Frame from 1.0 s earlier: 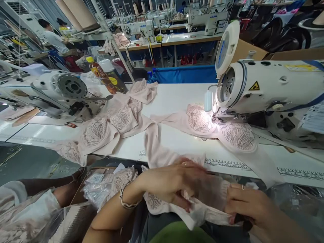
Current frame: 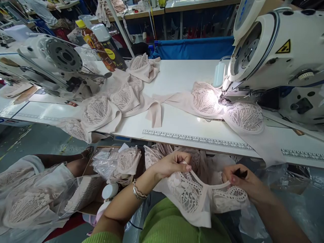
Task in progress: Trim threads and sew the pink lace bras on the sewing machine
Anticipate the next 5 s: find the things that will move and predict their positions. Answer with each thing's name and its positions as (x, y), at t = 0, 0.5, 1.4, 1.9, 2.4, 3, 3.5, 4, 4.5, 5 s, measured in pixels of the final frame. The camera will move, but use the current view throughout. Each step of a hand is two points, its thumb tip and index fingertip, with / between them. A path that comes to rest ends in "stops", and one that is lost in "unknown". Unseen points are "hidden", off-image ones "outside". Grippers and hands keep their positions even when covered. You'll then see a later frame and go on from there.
pink lace bra: (205, 197) (209, 201) (205, 201) (227, 189) (215, 176) (212, 175) (214, 172) (228, 185) (234, 182) (238, 184)
orange-handled thread snips: (240, 174) (241, 175) (232, 190) (253, 188) (259, 187) (266, 186) (264, 178) (247, 184) (271, 179) (272, 182)
left hand: (196, 170)/(180, 167) (201, 173)/(182, 166) (219, 171)/(196, 163) (230, 195)/(228, 177) (215, 172)/(213, 170) (198, 159)/(195, 159) (199, 159)/(198, 158) (238, 187)/(228, 183) (232, 173)/(223, 178) (239, 180)/(239, 171)
right hand: (226, 174)/(236, 186) (231, 176)/(241, 185) (221, 198)/(224, 202) (231, 178)/(229, 186) (232, 173)/(221, 173) (245, 176)/(248, 183) (245, 168)/(242, 171) (231, 176)/(235, 183) (250, 172)/(249, 180) (249, 170)/(252, 173)

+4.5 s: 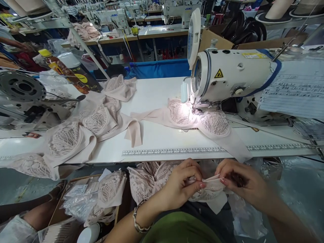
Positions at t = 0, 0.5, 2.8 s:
pink lace bra: (210, 190) (214, 191) (180, 202)
left hand: (207, 182)/(201, 188) (214, 186)/(213, 177) (150, 198)/(148, 202)
right hand: (220, 176)/(223, 184) (220, 175)/(224, 177) (205, 181)/(212, 192)

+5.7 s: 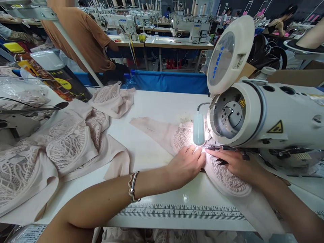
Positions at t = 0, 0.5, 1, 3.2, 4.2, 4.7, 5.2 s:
pink lace bra: (207, 161) (202, 156) (201, 155) (202, 158) (203, 157) (201, 156) (200, 152)
orange-handled thread snips: (223, 162) (219, 163) (217, 163) (214, 159) (217, 164) stops
left hand: (195, 158)/(199, 157) (192, 149)/(194, 154) (199, 149)/(197, 151) unknown
right hand: (223, 158)/(205, 150) (222, 160)/(204, 151) (224, 162)/(206, 152) (216, 157)/(205, 153) (224, 160)/(204, 151) (218, 158)/(204, 151) (218, 160)/(205, 152)

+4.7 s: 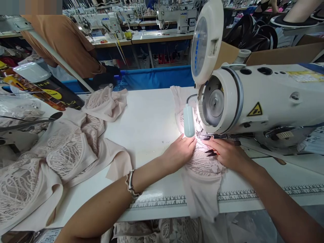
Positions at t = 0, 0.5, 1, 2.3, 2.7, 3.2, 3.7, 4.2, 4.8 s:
pink lace bra: (196, 147) (196, 143) (193, 141) (185, 134) (184, 133) (184, 133) (183, 133) (180, 130) (177, 128)
orange-handled thread snips: (212, 153) (213, 154) (217, 158) (218, 158) (217, 160) (223, 159) (220, 162) stops
left hand: (190, 147)/(198, 142) (201, 156)/(204, 153) (201, 156)/(200, 157) (193, 146)/(192, 148) (193, 168)/(185, 163) (194, 150)/(195, 155) (192, 149)/(191, 153) (198, 158)/(192, 144) (197, 161)/(204, 151)
right hand: (214, 147)/(200, 142) (215, 149)/(201, 144) (216, 149)/(203, 150) (220, 150)/(199, 146) (212, 151)/(207, 159) (214, 149)/(206, 158) (210, 152)/(202, 154) (212, 150)/(200, 148) (209, 150)/(202, 151)

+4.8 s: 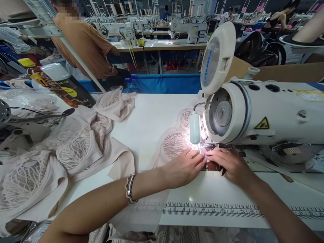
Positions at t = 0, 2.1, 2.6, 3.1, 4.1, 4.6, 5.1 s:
pink lace bra: (183, 134) (180, 119) stops
pink lace bra: (18, 186) outside outside outside (195, 221) (182, 225) (191, 215)
orange-handled thread snips: (223, 171) hidden hidden hidden (203, 210) (195, 210) (200, 205)
left hand: (200, 169)/(207, 159) outside outside (151, 163)/(149, 156) (182, 222)/(178, 236) (168, 170)/(174, 167) (169, 164)/(178, 154)

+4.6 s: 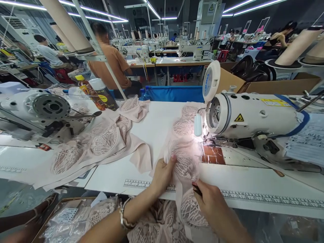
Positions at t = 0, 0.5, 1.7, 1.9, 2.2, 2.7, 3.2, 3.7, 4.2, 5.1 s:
pink lace bra: (188, 182) (195, 181) (213, 181) (213, 180) (213, 180) (214, 180) (215, 180) (211, 171) (206, 168) (208, 162)
orange-handled thread snips: (198, 191) (202, 189) (212, 157) (209, 157) (208, 158) (208, 157) (213, 155) (207, 152) (217, 174) (216, 160)
left hand: (177, 154)/(181, 156) (178, 153)/(185, 146) (209, 164)/(206, 151) (208, 165)/(206, 153) (208, 165)/(206, 150) (208, 164)/(205, 147) (205, 165)/(209, 157) (198, 154)/(201, 157) unknown
right hand: (195, 187)/(190, 190) (202, 187)/(201, 191) (213, 154)/(208, 152) (214, 155)/(205, 145) (214, 156)/(204, 146) (215, 154)/(205, 146) (216, 154)/(209, 149) (214, 149)/(206, 148) (215, 166)/(217, 172) (223, 158)/(206, 149)

